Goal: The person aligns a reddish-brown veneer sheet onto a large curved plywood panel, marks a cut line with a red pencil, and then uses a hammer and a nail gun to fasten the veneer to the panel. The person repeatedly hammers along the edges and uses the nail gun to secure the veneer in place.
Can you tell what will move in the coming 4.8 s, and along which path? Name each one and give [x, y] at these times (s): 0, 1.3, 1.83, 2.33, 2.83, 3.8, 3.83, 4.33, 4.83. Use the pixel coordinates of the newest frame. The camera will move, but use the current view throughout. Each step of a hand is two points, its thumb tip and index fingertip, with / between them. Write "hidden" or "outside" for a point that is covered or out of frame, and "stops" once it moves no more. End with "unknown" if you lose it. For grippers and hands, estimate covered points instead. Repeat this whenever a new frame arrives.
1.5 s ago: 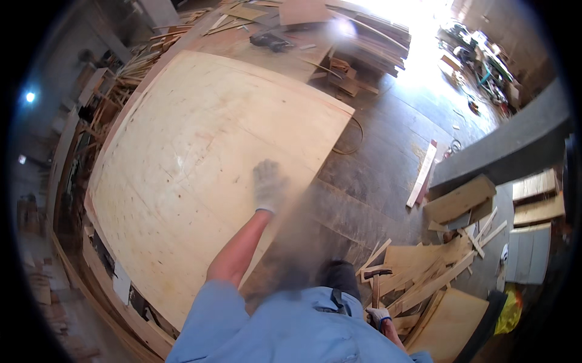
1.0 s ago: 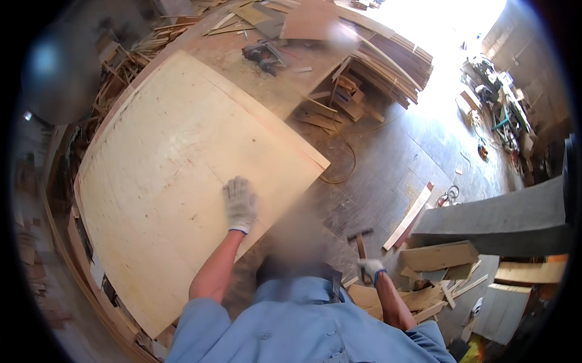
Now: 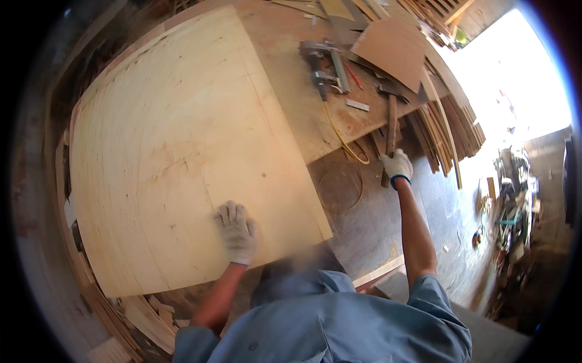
large pale plywood panel: [186, 159] [186, 159] [191, 176] [197, 180] [204, 187] [194, 197] [191, 198] [180, 208] [173, 209]
claw hammer with wooden handle: [392, 129] hidden [389, 150] stops
grey pneumatic nail gun with hose: [323, 65] [373, 157] [340, 267] [308, 262] [287, 271] [225, 295] [223, 295] [183, 302] [175, 303]
left hand: [250, 222]/[240, 206] [244, 227]/[238, 219] [244, 257]/[252, 254] [238, 260]/[242, 256] [234, 269]/[240, 262] [148, 287]/[150, 280] [149, 285]/[151, 278] [116, 292]/[121, 287] [120, 290]/[123, 284]
right hand: [383, 153]/[392, 153] [382, 156]/[380, 162] [351, 257]/[339, 257] [314, 252]/[311, 260] [293, 260]/[286, 264] [232, 282]/[222, 284] [230, 282]/[219, 284] [185, 287]/[179, 290] [180, 290]/[175, 293]

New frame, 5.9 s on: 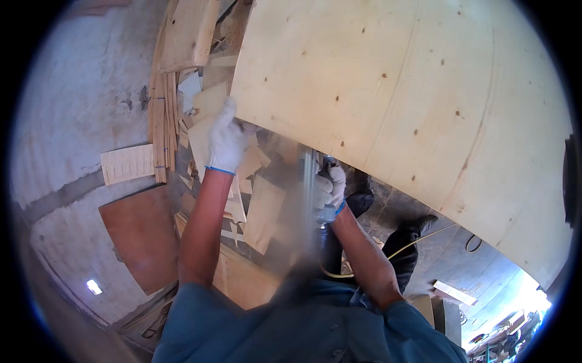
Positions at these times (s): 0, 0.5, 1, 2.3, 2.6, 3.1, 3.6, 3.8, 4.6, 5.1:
large pale plywood panel: [409, 82] [461, 32] [461, 32] hidden hidden hidden [562, 218] [536, 165] [503, 127] [475, 103]
grey pneumatic nail gun with hose: [320, 186] [458, 254] [502, 316] hidden hidden hidden hidden hidden hidden hidden
left hand: [229, 99]/[244, 92] [296, 146]/[308, 140] [480, 259]/[480, 257] [526, 286]/[527, 274] [499, 311]/[498, 304] [478, 332]/[484, 321] [401, 340]/[410, 328] [358, 322]/[368, 316] [376, 289]/[375, 277] [355, 270]/[346, 260]
right hand: [337, 171]/[317, 167] [458, 238]/[453, 236] [502, 308]/[500, 308] unknown

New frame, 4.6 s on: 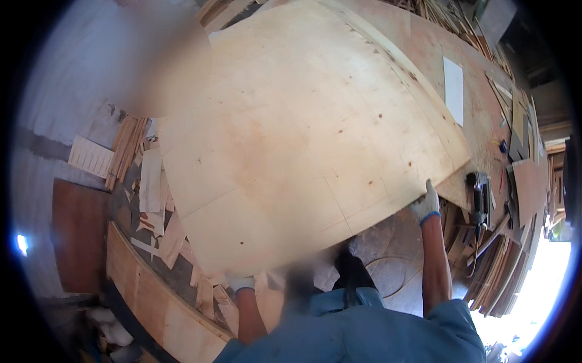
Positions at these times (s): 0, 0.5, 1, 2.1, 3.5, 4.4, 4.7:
large pale plywood panel: [296, 127] [289, 125] [287, 137] [270, 137] [311, 80] [352, 81] [375, 84]
left hand: [232, 264]/[234, 257] [222, 253]/[218, 249] [209, 254]/[205, 250] [166, 261]/[177, 256] [174, 113]/[184, 113] [180, 95]/[190, 98] [229, 109]/[242, 115]
right hand: [429, 178]/[415, 175] [408, 213]/[396, 207] [385, 216]/[380, 214] [458, 205]/[455, 203] [361, 237]/[354, 235] [417, 275]/[400, 269] [468, 238]/[458, 229]

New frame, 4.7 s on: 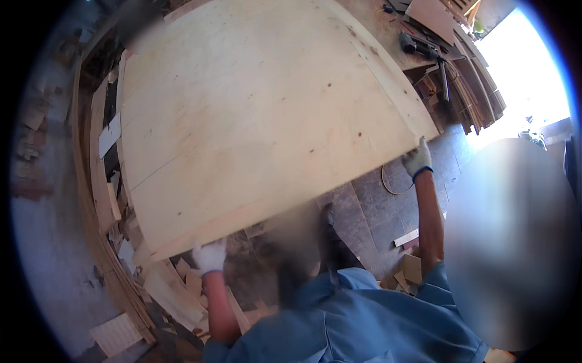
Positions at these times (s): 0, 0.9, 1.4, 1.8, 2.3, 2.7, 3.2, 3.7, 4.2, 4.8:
large pale plywood panel: [255, 104] [281, 101] [264, 146] [266, 150] [251, 175] [256, 184] [249, 195] [245, 189] [245, 174] [256, 186]
grey pneumatic nail gun with hose: [419, 46] [419, 46] [418, 48] [428, 37] [413, 139] [367, 252] [302, 267] [300, 263] hidden hidden
left hand: [191, 236]/[201, 228] [274, 212]/[280, 204] [281, 245]/[283, 236] [252, 265]/[255, 254] [238, 259]/[241, 249] [240, 260]/[243, 252] [222, 270]/[229, 264] [247, 282]/[235, 268] [229, 283]/[213, 289] [237, 290]/[222, 297]
right hand: [423, 138]/[410, 137] [431, 93]/[434, 94] [422, 52]/[421, 47] [430, 44]/[430, 40] [467, 190]/[455, 187] [381, 239]/[365, 246] [299, 237]/[301, 250] [294, 219]/[290, 229] [331, 215]/[326, 224] [311, 180]/[307, 188]

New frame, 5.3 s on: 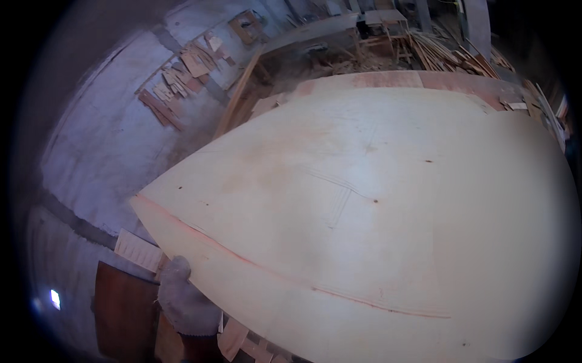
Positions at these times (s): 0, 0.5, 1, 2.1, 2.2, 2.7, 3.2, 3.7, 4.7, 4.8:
large pale plywood panel: [359, 186] [355, 188] [380, 194] [390, 172] stops
claw hammer with wooden handle: hidden hidden hidden hidden hidden hidden [397, 91] [518, 119] [550, 145] [550, 145]
grey pneumatic nail gun with hose: hidden hidden [457, 354] [487, 251] [487, 251] [487, 251] [487, 251] [487, 251] [520, 215] [525, 209]
left hand: [198, 265]/[201, 259] [179, 268]/[194, 259] [299, 301]/[309, 298] [399, 213]/[395, 201] [394, 216]/[389, 205] [396, 216]/[390, 203] [397, 220]/[391, 206] [396, 216]/[392, 202] [398, 281]/[395, 268] [400, 294]/[398, 282]
right hand: [407, 212]/[399, 217] [418, 223]/[409, 228] [480, 338]/[469, 340] unknown

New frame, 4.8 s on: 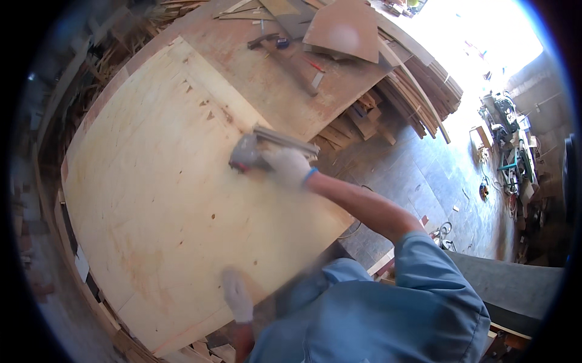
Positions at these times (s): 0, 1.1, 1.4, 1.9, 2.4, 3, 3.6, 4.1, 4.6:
large pale plywood panel: [177, 186] [185, 160] [188, 161] [182, 159] [173, 182] [164, 194] [180, 194] [189, 220] [169, 233]
grey pneumatic nail gun with hose: [268, 154] [277, 103] [279, 90] [290, 66] stops
reddish-brown veneer sheet: [344, 30] [344, 30] [344, 30] [337, 34] [330, 25] [329, 23] [349, 19] [327, 19] [271, 169]
left hand: [236, 278]/[231, 269] [279, 283]/[279, 277] [267, 290]/[273, 280] [278, 283]/[277, 278] [276, 286]/[275, 279] [276, 282]/[278, 271] [280, 269]/[282, 260] [280, 274]/[285, 269] [248, 272]/[260, 269]
right hand: [274, 175]/[270, 159] [287, 133]/[283, 118] [281, 114]/[282, 101] [374, 66]/[374, 73] [360, 38]/[360, 42] [356, 31]/[357, 35] [379, 40]/[381, 44] [365, 27]/[363, 31] [368, 172]/[356, 174]

